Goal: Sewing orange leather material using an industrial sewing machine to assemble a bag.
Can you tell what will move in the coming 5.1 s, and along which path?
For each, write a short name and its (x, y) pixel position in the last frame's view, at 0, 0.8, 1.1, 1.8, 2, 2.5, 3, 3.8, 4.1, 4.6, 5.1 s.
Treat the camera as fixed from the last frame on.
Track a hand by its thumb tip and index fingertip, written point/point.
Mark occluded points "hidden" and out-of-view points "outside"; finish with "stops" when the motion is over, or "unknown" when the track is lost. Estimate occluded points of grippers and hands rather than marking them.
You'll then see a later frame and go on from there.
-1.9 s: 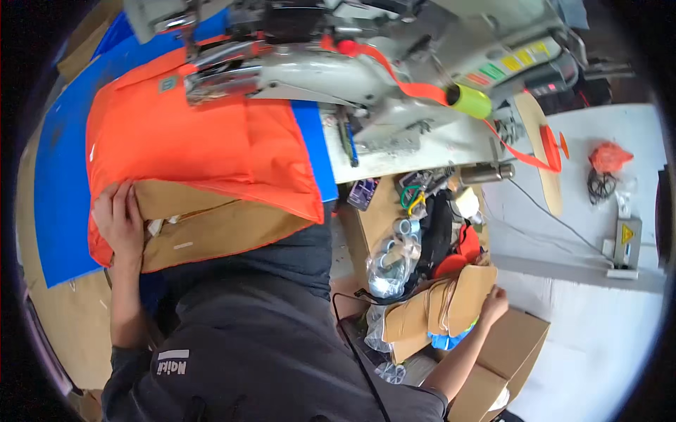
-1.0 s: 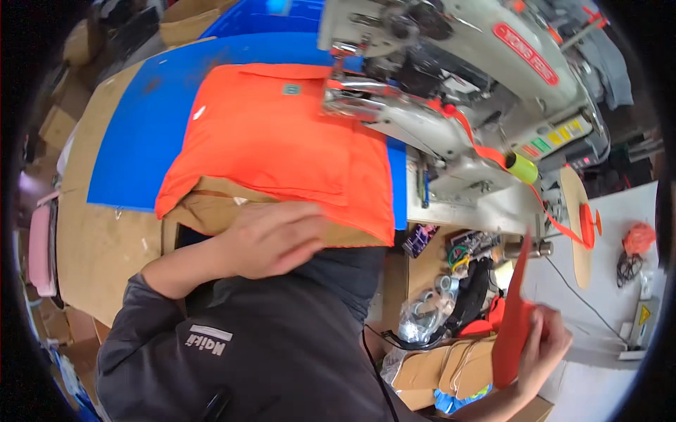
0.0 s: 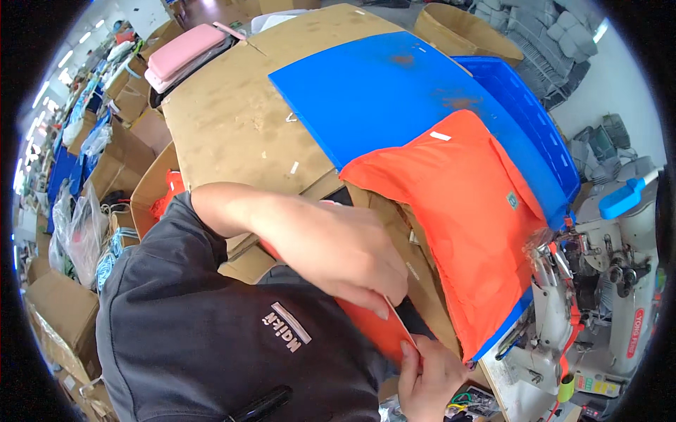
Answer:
orange bag body with tan lining: (459, 216) (459, 216) (459, 216) (459, 216) (459, 216) (459, 216) (459, 216) (407, 213) (413, 221) (427, 204) (426, 200)
orange rounded leather panel: (364, 316) (425, 268) (433, 269) (435, 267) (439, 265) (440, 240) (454, 245) (482, 234) (489, 232) (517, 206) (522, 214)
left hand: (381, 318)/(381, 296) (452, 256)/(452, 244) (459, 253)/(460, 239) (473, 258)/(475, 244) (475, 257)/(473, 243) (500, 221)/(496, 203) (534, 233)/(530, 229) (560, 232)/(566, 232) (556, 212)/(563, 196) (513, 283)/(532, 268) (490, 296)/(508, 288)
right hand: (396, 347)/(410, 336) (477, 300)/(482, 299) (490, 294)/(497, 300) (505, 294)/(507, 311) (505, 295)/(508, 311) (507, 279)/(509, 289) (519, 276)/(511, 279) (542, 264)/(531, 265) (541, 263)/(532, 264) (541, 285)/(532, 276) (499, 308)/(516, 287)

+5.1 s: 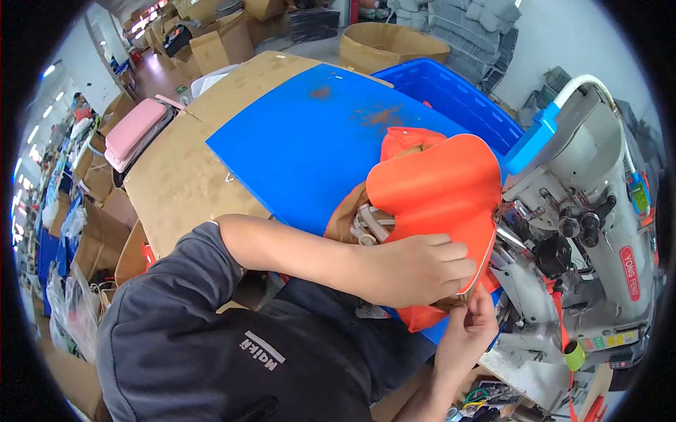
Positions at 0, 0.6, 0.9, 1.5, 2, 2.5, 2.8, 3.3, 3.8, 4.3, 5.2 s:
orange bag body with tan lining: (364, 222) (379, 188) (379, 198) (389, 242) (392, 229) (404, 260) (417, 261) (362, 212) (367, 206) (366, 214) (330, 217)
orange rounded leather panel: (444, 206) (444, 175) (443, 180) (443, 180) (443, 180) (441, 172) (433, 164) (416, 178) (423, 166) (424, 169) (411, 201)
left hand: (438, 295)/(456, 282) (469, 261)/(473, 253) (453, 283)/(462, 255) (422, 332)/(426, 315) (431, 286)/(447, 267) (430, 237)/(437, 229) (440, 241)/(437, 231) (470, 276)/(464, 265) (432, 268)/(458, 235) (410, 269)/(428, 251) (406, 267)/(419, 251)
right hand: (458, 303)/(471, 277) (473, 261)/(478, 241) (479, 264)/(480, 245) (462, 270)/(465, 251) (463, 281)/(475, 262) (464, 288)/(471, 267) (475, 277)/(482, 253) (472, 261)/(485, 243) (474, 277)/(485, 260) (468, 285)/(476, 261) (464, 270)/(463, 265)

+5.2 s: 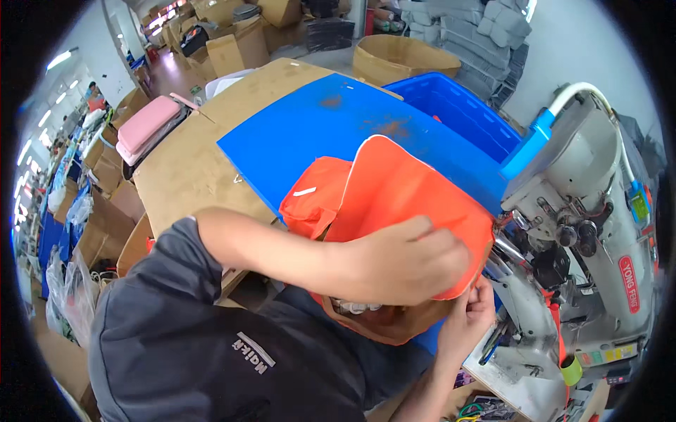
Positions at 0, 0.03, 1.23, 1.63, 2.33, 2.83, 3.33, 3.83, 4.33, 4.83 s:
orange bag body with tan lining: (333, 216) (329, 216) (329, 209) (346, 264) (359, 251) (363, 255) (364, 260) (323, 262) (325, 264) (320, 225)
orange rounded leather panel: (412, 206) (413, 202) (420, 206) (421, 195) (421, 181) (422, 181) (421, 186) (434, 198) (431, 209) (420, 207)
left hand: (404, 271)/(418, 256) (409, 279)/(425, 264) (434, 299)/(435, 289) (455, 278)/(455, 268) (443, 252)/(445, 243) (450, 247)/(452, 238) (434, 240)/(462, 228) (451, 279)/(466, 260) (465, 285)/(471, 281) (388, 306)/(415, 286)
right hand: (463, 279)/(462, 273) (464, 278)/(463, 274) (464, 267)/(477, 247) (460, 276)/(479, 253) (462, 291)/(473, 272) (473, 274)/(481, 255) (473, 275)/(479, 259) (477, 260)/(482, 254) (472, 265)/(479, 257) (467, 276)/(476, 261)

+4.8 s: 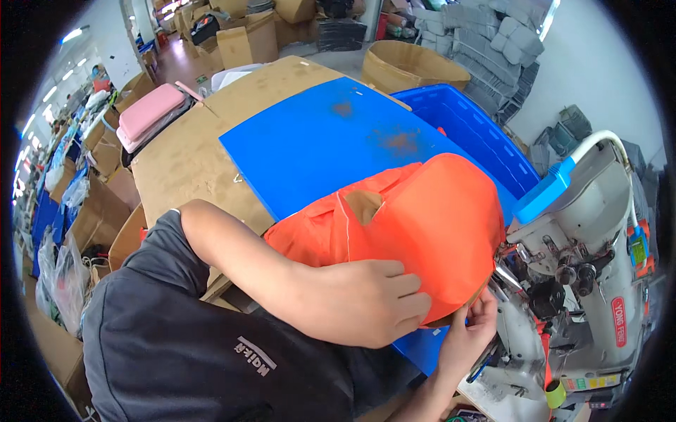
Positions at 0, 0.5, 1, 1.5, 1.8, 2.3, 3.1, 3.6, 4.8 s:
orange bag body with tan lining: (322, 237) (315, 219) (309, 225) (327, 221) (342, 214) (347, 212) (355, 249) (355, 295) (375, 234)
orange rounded leather panel: (428, 232) (399, 241) (402, 240) (418, 235) (432, 221) (455, 183) (441, 214) (448, 218) (463, 192)
left hand: (386, 326)/(415, 309) (382, 344)/(414, 323) (387, 344)/(429, 320) (424, 342)/(449, 319) (451, 320)/(456, 310) (440, 266)/(445, 249) (439, 312)/(443, 300) (413, 301)/(441, 303) (426, 328)/(422, 298)
right hand: (464, 299)/(474, 285) (445, 343)/(464, 324) (431, 328)/(439, 311) (464, 312)/(462, 298) (476, 294)/(473, 282) (431, 307)/(451, 290) (468, 329)/(484, 318) (451, 322)/(459, 307) (480, 297)/(475, 286)

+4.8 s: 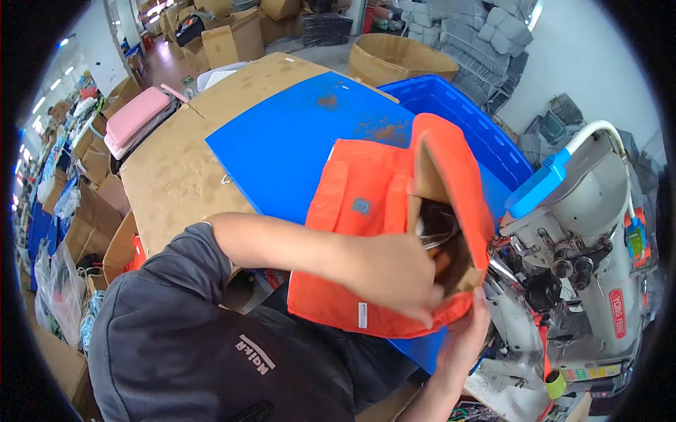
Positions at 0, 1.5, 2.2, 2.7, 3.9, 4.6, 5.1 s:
orange bag body with tan lining: (364, 232) (351, 262) (346, 273) (334, 240) (344, 236) (330, 185) (362, 287)
orange rounded leather panel: (454, 185) (443, 178) (422, 197) (418, 208) (416, 202) (397, 145) (418, 186)
left hand: (421, 325)/(416, 294) (433, 238)/(458, 239) (443, 286)/(471, 257) (455, 301)/(463, 282) (464, 290)/(466, 283) (451, 241)/(465, 227) (409, 236)/(444, 214)
right hand: (475, 291)/(470, 280) (442, 310)/(437, 306) (465, 294)/(456, 285) (462, 287)/(469, 269) (472, 272)/(471, 264) (356, 285)/(375, 268) (393, 288)/(443, 258)

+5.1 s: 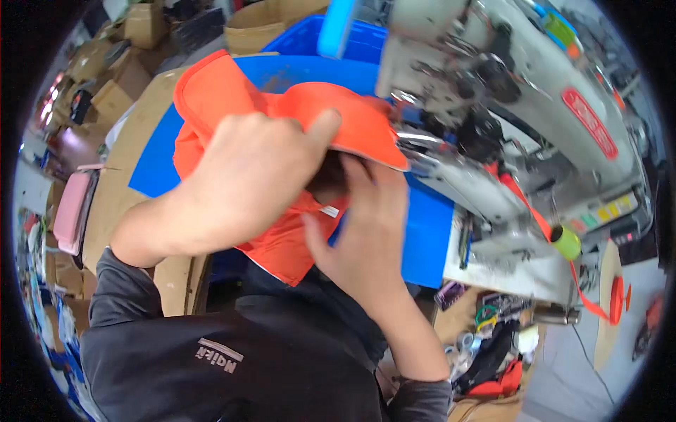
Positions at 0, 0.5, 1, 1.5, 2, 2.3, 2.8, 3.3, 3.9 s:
orange bag body with tan lining: (275, 227) (273, 233) (257, 245) (263, 237) (265, 219) (269, 218) (282, 229) (264, 209) (273, 212)
orange rounded leather panel: (296, 111) (301, 116) (307, 124) (266, 125) (325, 113) (344, 114) (313, 115) (330, 137) (335, 137)
left hand: (295, 156)/(323, 119) (310, 147)/(343, 125) (307, 170)/(336, 145) (346, 167)/(342, 149) (326, 170)/(349, 163) (337, 158)/(351, 151) (361, 171)/(357, 159) (403, 199)/(402, 176) (416, 197)/(409, 188)
right hand: (320, 216)/(347, 160) (334, 216)/(353, 208) (331, 245)/(348, 247) (376, 196)/(383, 181) (391, 205)/(394, 184) (398, 190)/(398, 171) (405, 169)/(406, 172) (403, 149)/(408, 170) (410, 151)/(412, 165)

